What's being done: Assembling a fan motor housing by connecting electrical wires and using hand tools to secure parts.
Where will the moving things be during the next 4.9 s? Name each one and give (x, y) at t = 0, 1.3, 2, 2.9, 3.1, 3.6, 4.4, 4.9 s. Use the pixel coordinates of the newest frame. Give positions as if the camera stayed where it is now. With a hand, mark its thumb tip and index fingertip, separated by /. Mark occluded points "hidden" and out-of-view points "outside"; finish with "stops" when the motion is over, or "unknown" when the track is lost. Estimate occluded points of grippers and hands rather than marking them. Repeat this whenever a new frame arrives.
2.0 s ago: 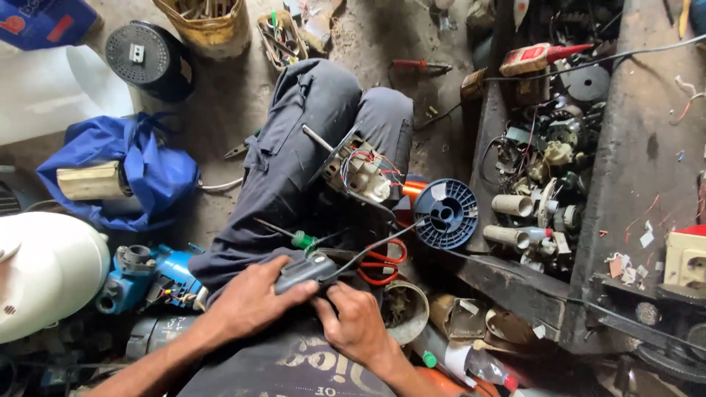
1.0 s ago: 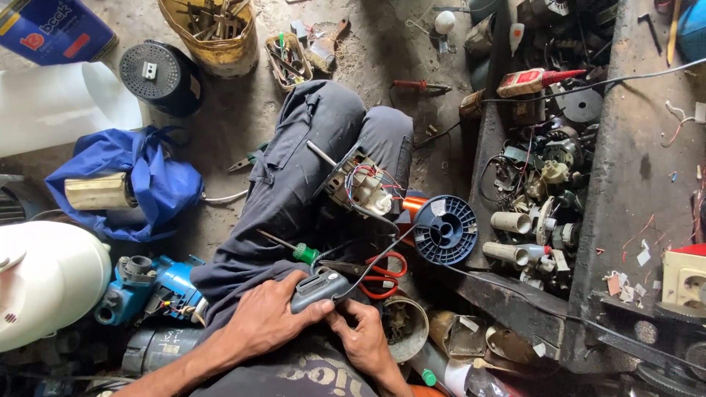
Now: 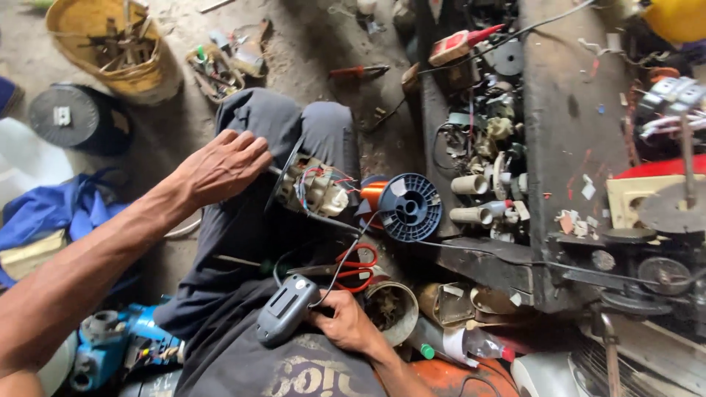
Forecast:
grey fan switch box: (287, 309) (290, 305) (290, 305) (290, 304) (290, 305) (290, 303) (294, 302) (304, 293)
left hand: (258, 171)/(264, 156) (244, 166)/(249, 160) (244, 168)/(249, 163) (252, 172)/(253, 167) (254, 173)/(251, 167) (262, 178)/(260, 172) (237, 166)/(238, 195) (306, 304)/(298, 268)
right hand: (304, 318)/(290, 300) (309, 315)/(294, 299) (304, 315)/(290, 300) (304, 312)/(291, 299) (303, 312)/(290, 299) (304, 311)/(291, 297) (311, 310)/(298, 299) (318, 304)/(309, 307)

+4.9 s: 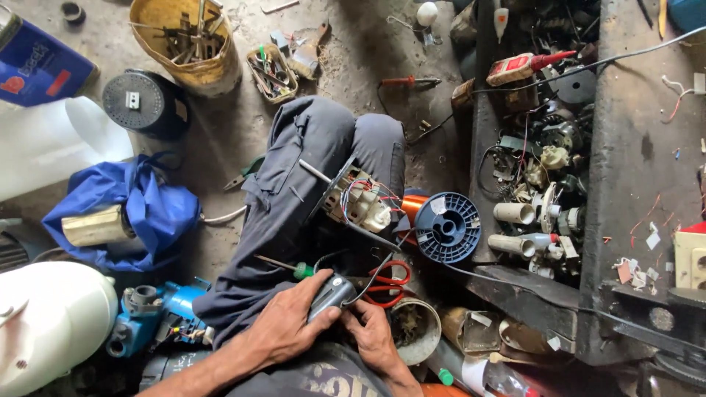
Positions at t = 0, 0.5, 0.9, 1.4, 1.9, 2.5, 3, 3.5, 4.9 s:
grey fan switch box: (330, 299) (327, 305) (324, 303) (322, 304) (316, 298) (295, 283) (282, 252) (281, 246) (281, 244)
left hand: (332, 312)/(327, 273) (280, 216)/(287, 206) (305, 179)/(317, 164) (305, 170)/(309, 163) (311, 161)/(305, 166) stops
right hand: (342, 311)/(332, 313) (343, 309)/(331, 305) (341, 306)/(330, 305) (341, 304)/(331, 302) (326, 321)/(339, 303) (328, 293)/(333, 288) (298, 269)/(301, 261) (293, 263)/(302, 258) (294, 260)/(306, 262)

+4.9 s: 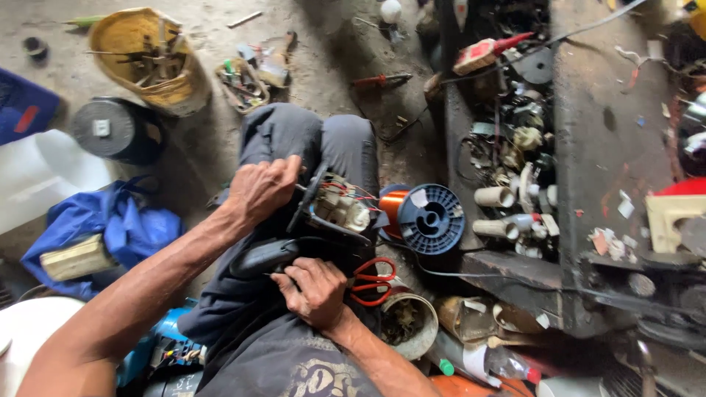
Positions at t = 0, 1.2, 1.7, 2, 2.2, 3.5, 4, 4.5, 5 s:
fan motor with shaft and housing plate: (336, 204) (321, 200) (321, 199) (320, 199) (321, 199) (329, 194) (331, 201) (330, 201) (324, 197)
black power cord: (502, 277) (502, 277) (502, 277) (502, 277) (502, 277) hidden hidden (552, 333) (417, 262)
left hand: (287, 167)/(283, 172) (287, 163)/(273, 168) (285, 164)/(272, 167) (287, 163)/(272, 169) (288, 164)/(273, 168) (284, 203)/(293, 168) (279, 186)/(282, 166) (316, 187)/(310, 161) (305, 312)/(284, 320)

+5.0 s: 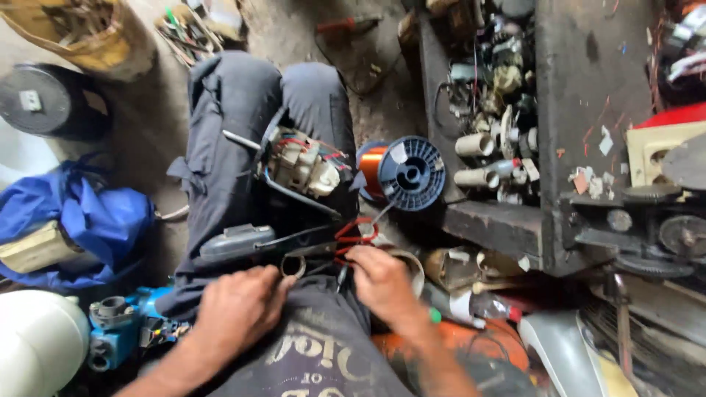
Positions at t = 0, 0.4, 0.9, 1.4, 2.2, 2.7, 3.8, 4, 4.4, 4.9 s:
red-handled scissors: (342, 245) (335, 250) (366, 253) (362, 251) (363, 247) (364, 242) (360, 249) (357, 249) (344, 244) (347, 246)
roll of black electrical tape: (293, 266) (292, 261) (302, 268) (310, 260) (309, 255) (307, 257) (311, 263) (311, 265) (309, 271) (307, 269)
left hand: (287, 282)/(265, 292) (290, 271)/(263, 281) (289, 264)/(288, 261) (305, 265)/(298, 280) (305, 259)/(306, 259) (303, 258)/(307, 240) (293, 271)/(300, 255) (293, 274)/(301, 257) (297, 267)/(289, 270) (294, 265)/(298, 262)
right hand: (359, 268)/(349, 256) (354, 262)/(348, 237) (330, 274)/(342, 265) (319, 283)/(340, 254) (315, 281)/(338, 250) (321, 284)/(340, 248) (318, 280)/(331, 261) (318, 282)/(333, 263) (309, 280)/(326, 260) (309, 284)/(330, 261)

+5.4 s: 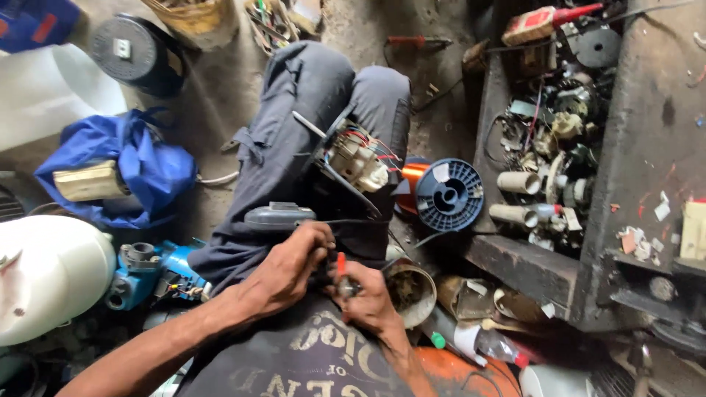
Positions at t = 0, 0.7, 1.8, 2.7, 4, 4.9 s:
fan motor with shaft and housing plate: (353, 158) (353, 158) (353, 158) (345, 161) (338, 158) (335, 143)
red-handled scissors: (345, 281) (375, 307) (384, 260) stops
roll of black electrical tape: (329, 256) (325, 287) hidden hidden hidden hidden
left hand: (320, 254)/(325, 247) (331, 268)/(347, 245) (352, 221)/(351, 227) (386, 165)/(366, 167) (384, 158)/(369, 164) (381, 163)/(371, 168)
right hand: (336, 294)/(332, 278) (363, 336)/(379, 293) (349, 246)/(352, 229) (420, 173)/(407, 174) (379, 170)/(380, 184) (375, 170)/(389, 174)

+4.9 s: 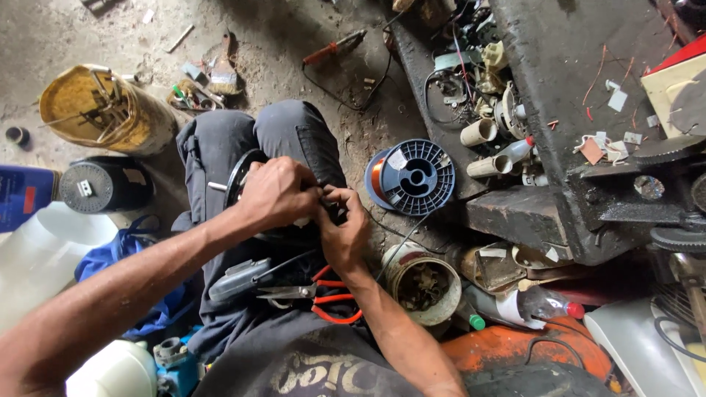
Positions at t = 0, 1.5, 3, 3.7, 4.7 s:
fan motor with shaft and housing plate: (265, 193) (277, 205) (284, 206) stops
left hand: (314, 192)/(312, 199) (319, 189)/(297, 197) stops
right hand: (311, 201)/(326, 199) (314, 192)/(324, 179) (312, 191)/(314, 189) (311, 201)/(321, 188) (317, 190)/(328, 183)

